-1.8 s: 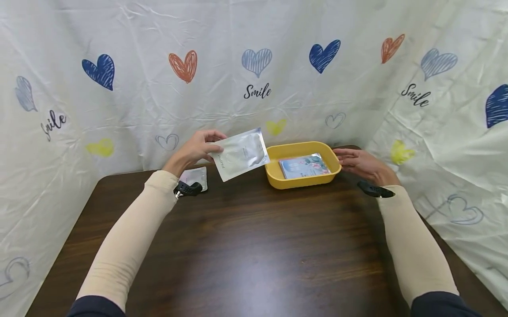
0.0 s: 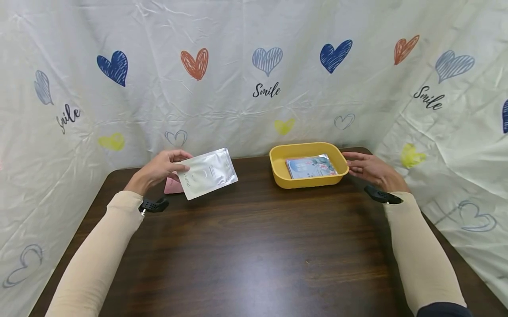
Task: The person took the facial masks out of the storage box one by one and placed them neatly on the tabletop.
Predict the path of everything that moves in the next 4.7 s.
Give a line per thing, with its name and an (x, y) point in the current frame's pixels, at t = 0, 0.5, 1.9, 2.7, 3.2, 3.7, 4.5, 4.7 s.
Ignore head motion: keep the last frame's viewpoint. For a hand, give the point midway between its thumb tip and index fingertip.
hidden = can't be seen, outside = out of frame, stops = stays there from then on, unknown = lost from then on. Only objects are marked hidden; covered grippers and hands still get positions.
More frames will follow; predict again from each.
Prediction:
pale green and silver mask packet: (207, 173) (221, 172) (240, 169) (240, 169) (244, 171) stops
left hand: (197, 165) (214, 162) (232, 160) (230, 160) (226, 158) (228, 155) (249, 151) (257, 148)

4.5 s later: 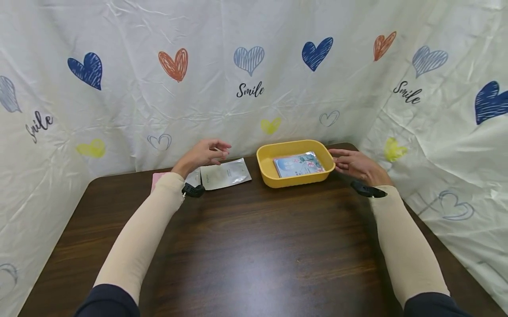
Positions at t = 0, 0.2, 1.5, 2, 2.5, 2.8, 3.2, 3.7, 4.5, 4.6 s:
left hand: (235, 151) (243, 148) (276, 144) (285, 147) (293, 152) (296, 154) stops

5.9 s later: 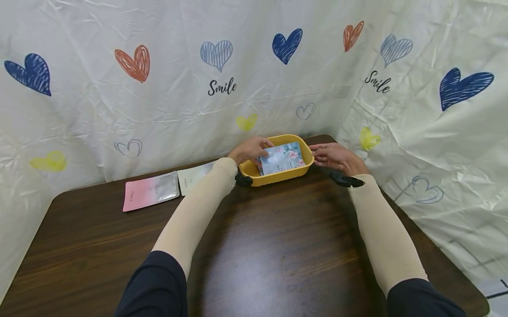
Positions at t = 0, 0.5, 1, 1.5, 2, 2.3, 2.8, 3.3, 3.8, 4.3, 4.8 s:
blue floral mask packet: (281, 158) (281, 157) (280, 156) (274, 153) (264, 148) (252, 150) (231, 160) (208, 174) (185, 186) (164, 199) (151, 216)
left hand: (279, 152) (279, 152) (278, 149) (273, 145) (260, 139) (247, 140) (224, 150) (200, 165) (178, 176) (158, 190) (141, 206)

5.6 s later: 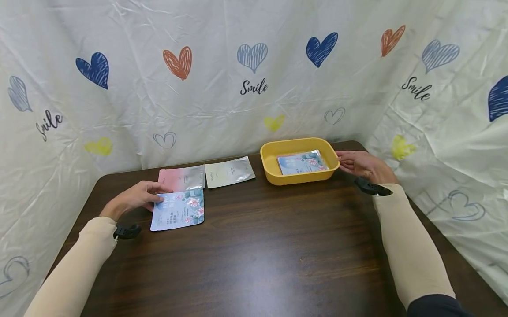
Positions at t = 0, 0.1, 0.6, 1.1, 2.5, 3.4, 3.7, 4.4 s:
left hand: (173, 197) (172, 197) (170, 196) (168, 193) (183, 182) (226, 165) (238, 161) (259, 154)

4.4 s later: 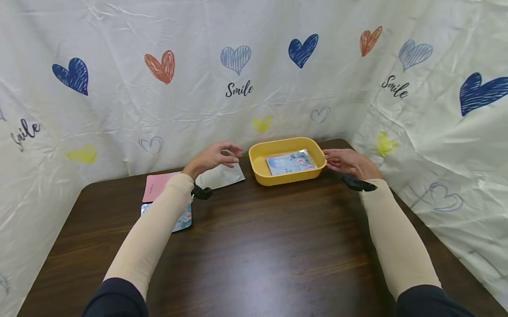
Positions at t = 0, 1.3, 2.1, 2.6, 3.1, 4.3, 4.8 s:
left hand: (247, 156) (282, 152) (287, 153) (288, 153) (287, 152) (285, 157) (289, 157)

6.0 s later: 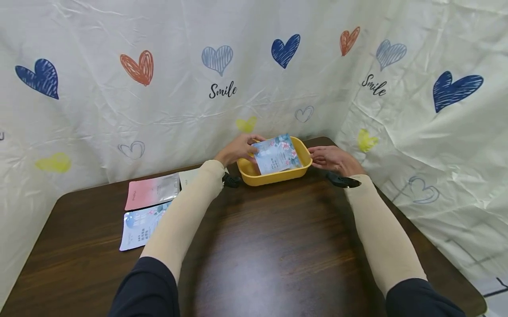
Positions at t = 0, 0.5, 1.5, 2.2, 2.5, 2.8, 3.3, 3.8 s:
blue floral mask packet: (276, 154) (266, 149) (224, 155) (201, 171) (194, 177) (190, 186) (191, 199) (202, 204)
left hand: (269, 147) (257, 142) (214, 146) (188, 162) (182, 170) (179, 178) (181, 190) (193, 194)

